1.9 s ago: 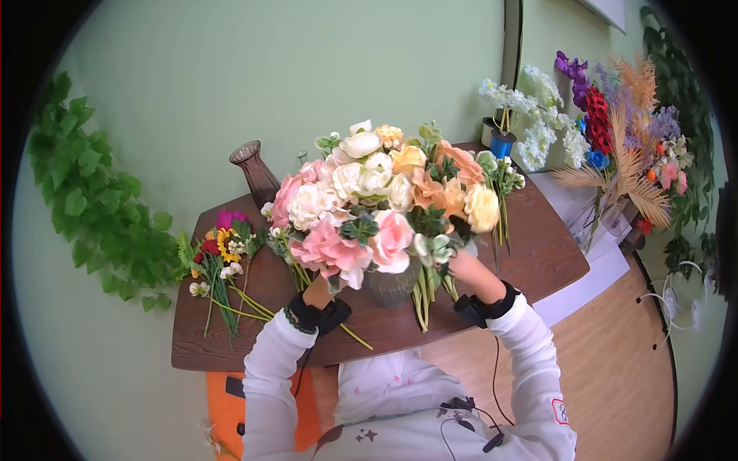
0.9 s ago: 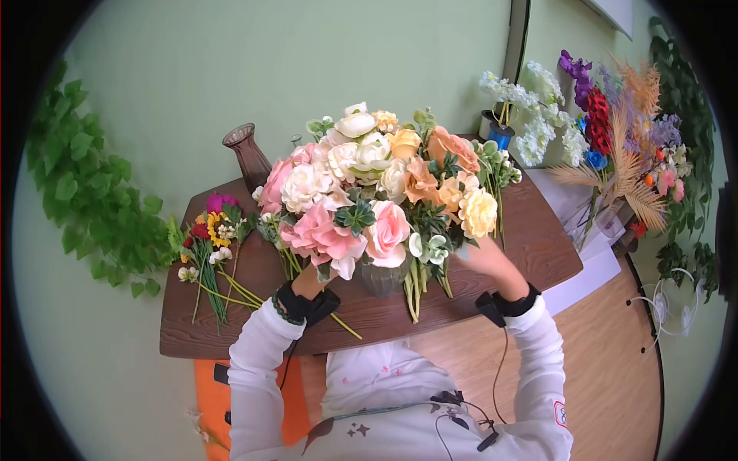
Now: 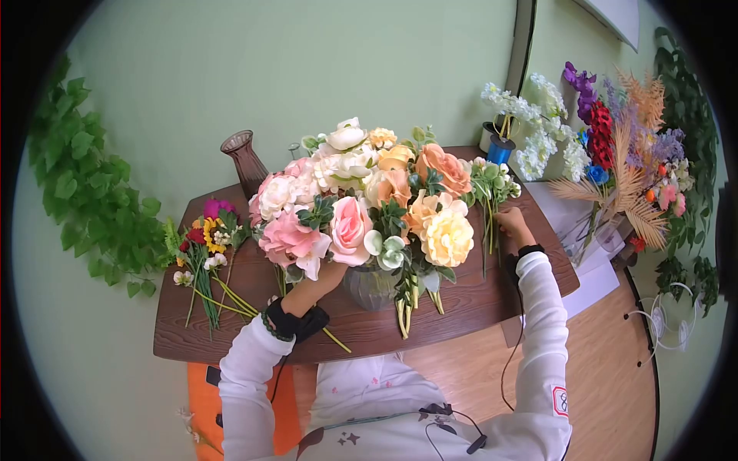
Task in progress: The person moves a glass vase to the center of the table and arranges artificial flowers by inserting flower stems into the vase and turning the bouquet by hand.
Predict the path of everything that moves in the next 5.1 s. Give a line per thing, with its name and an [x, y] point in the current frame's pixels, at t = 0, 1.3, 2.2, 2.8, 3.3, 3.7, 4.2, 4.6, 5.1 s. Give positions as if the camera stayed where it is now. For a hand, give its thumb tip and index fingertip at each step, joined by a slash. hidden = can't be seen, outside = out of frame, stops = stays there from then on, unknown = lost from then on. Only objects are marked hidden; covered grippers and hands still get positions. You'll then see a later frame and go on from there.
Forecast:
white bud cluster stem: hidden [508, 200] [499, 179] [515, 190] [518, 228] [519, 224] [517, 213] [517, 213] hidden
left hand: [351, 255]/[350, 237] [357, 260]/[352, 238] [349, 258]/[348, 240] [349, 259]/[347, 241] [346, 255]/[345, 239] [344, 257]/[343, 241] [350, 259]/[346, 237] [350, 273]/[347, 242] [373, 349]/[376, 345]
right hand: [494, 215]/[497, 219] [494, 205]/[498, 205] [498, 193]/[500, 189] [511, 211]/[514, 203] [514, 236]/[515, 232] [501, 229]/[502, 227] [488, 220]/[493, 225] [482, 219]/[486, 223] [487, 208]/[487, 218]

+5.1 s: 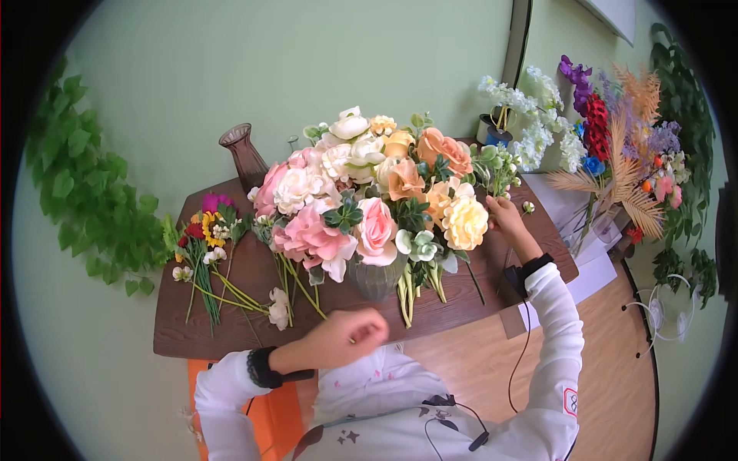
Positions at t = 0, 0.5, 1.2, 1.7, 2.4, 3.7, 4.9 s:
pink, peach and white flower bouquet: [371, 194] [371, 194] [371, 194] [371, 194] [371, 194] [376, 181] [370, 173]
leafy bunch of white buds: [494, 175] [489, 210] [493, 221] [493, 225] [517, 212] [607, 247] [236, 334]
left hand: [379, 337]/[381, 332] [464, 280]/[458, 258] [459, 269]/[460, 270] [457, 276]/[459, 273] [471, 285]/[469, 279] [370, 236]/[369, 208] [371, 243]/[375, 238]
right hand: [487, 198]/[486, 208] [479, 238]/[477, 245] [471, 248]/[464, 250] [509, 211]/[505, 219] [493, 217]/[490, 216] [587, 261]/[539, 197] [409, 271]/[405, 242]

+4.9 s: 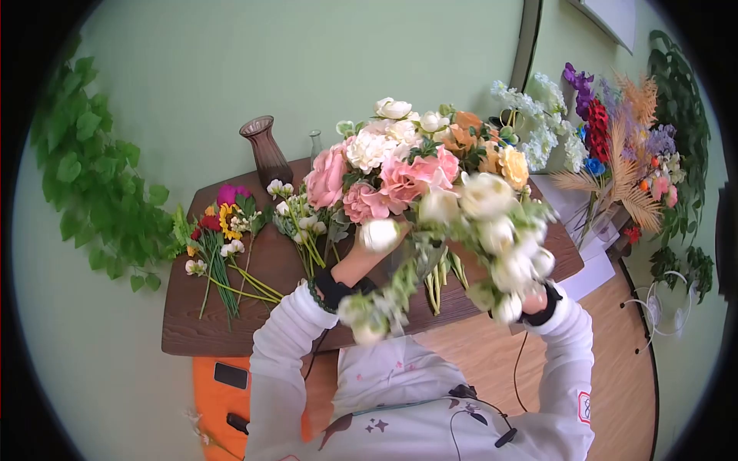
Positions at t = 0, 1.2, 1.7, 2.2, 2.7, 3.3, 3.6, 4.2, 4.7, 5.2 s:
pink, peach and white flower bouquet: [409, 164] [388, 177] [384, 183] [387, 181] [391, 190] [390, 188] [390, 193] [395, 195] [379, 193] [377, 194]
leafy bunch of white buds: [479, 236] [486, 210] [481, 215] [485, 206] [475, 211] [461, 217] [463, 220] [456, 235] [452, 235] [441, 247]
left hand: [407, 231]/[408, 226] [391, 244]/[392, 225] [388, 235]/[385, 218] [397, 220]/[390, 208] [397, 221]/[391, 208] [399, 216]/[393, 203] [398, 216]/[390, 202] [396, 218]/[389, 204] [396, 221]/[390, 205] [394, 230]/[388, 213]
right hand: [451, 253]/[452, 224] [453, 236]/[456, 222] [431, 249]/[433, 230] [456, 240]/[449, 222] [446, 242]/[448, 218] [496, 208]/[498, 177] [491, 119]/[470, 101] [463, 154]/[444, 141] [467, 155]/[440, 121] [466, 175]/[438, 133]

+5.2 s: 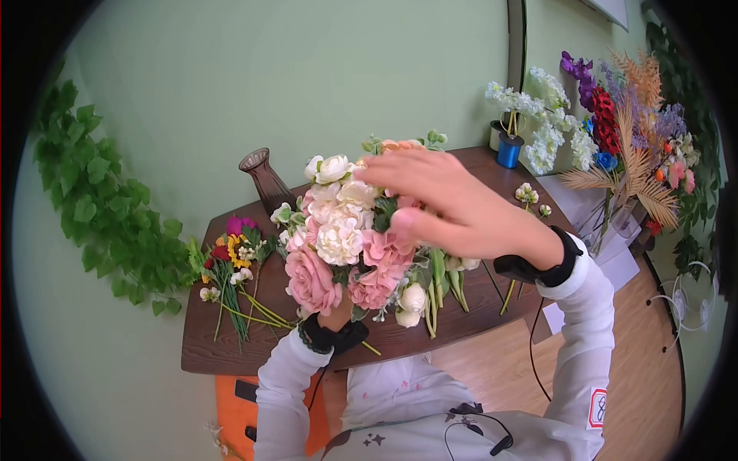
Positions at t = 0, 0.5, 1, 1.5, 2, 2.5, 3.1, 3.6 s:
leafy bunch of white buds: [432, 271] [452, 238] [453, 234] [456, 230] [448, 234] [449, 238] [453, 240] [442, 235]
white bud cluster stem: [526, 202] [526, 202] [516, 211] [527, 187] [555, 237] [550, 244] [572, 248] [573, 250]
left hand: [383, 256]/[376, 240] [392, 270]/[385, 253] [379, 267]/[372, 250] [386, 274]/[379, 257] [390, 283]/[385, 264] [387, 291]/[382, 273] [383, 302]/[379, 283] [380, 317]/[379, 297]
right hand: [405, 215]/[377, 171] [528, 205]/[525, 212] [523, 205]/[527, 215] [545, 173]/[541, 176] [590, 234]/[583, 220] [555, 247]/[557, 233] [557, 252]/[567, 234] [511, 253]/[517, 236]

